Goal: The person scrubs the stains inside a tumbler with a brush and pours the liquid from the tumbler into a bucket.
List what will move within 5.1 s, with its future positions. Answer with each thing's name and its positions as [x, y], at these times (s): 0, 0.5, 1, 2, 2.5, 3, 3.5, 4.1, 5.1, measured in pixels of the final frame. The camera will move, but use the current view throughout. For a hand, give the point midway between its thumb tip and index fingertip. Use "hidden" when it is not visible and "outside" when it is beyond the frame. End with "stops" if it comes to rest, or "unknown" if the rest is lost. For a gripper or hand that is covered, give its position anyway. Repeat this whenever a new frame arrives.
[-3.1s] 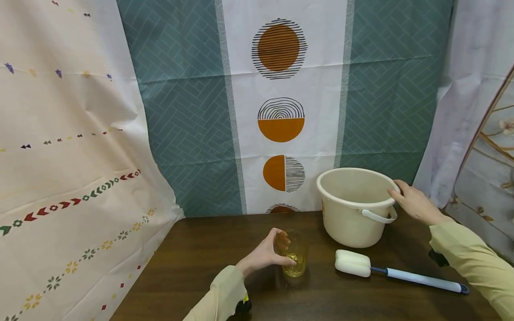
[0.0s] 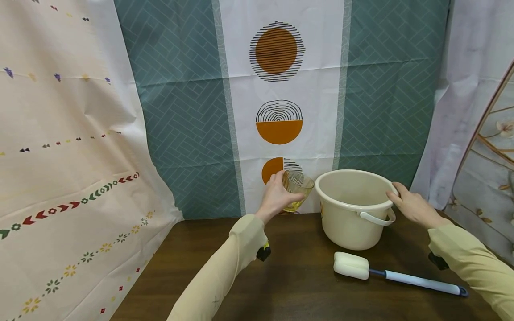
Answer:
yellow glass tumbler: [297, 191] [303, 180] [304, 178] [317, 171] [318, 166] [321, 166] [309, 172] [298, 182] [286, 234]
left hand: [293, 183] [301, 175] [303, 176] [322, 169] [329, 163] [332, 163] [318, 166] [299, 181] [283, 232]

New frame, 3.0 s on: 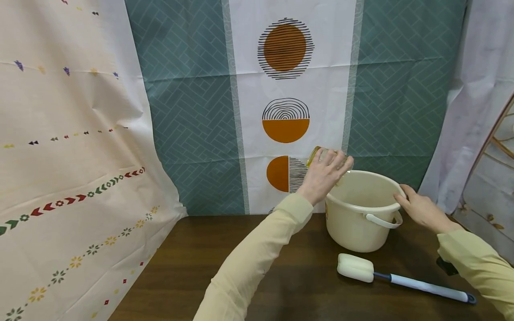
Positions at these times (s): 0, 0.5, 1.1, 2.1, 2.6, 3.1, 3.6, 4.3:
yellow glass tumbler: [328, 166] [316, 172] [304, 182] [291, 234] [294, 251] [298, 257] stops
left hand: [339, 163] [325, 166] [305, 181] [288, 231] [292, 249] [294, 255] stops

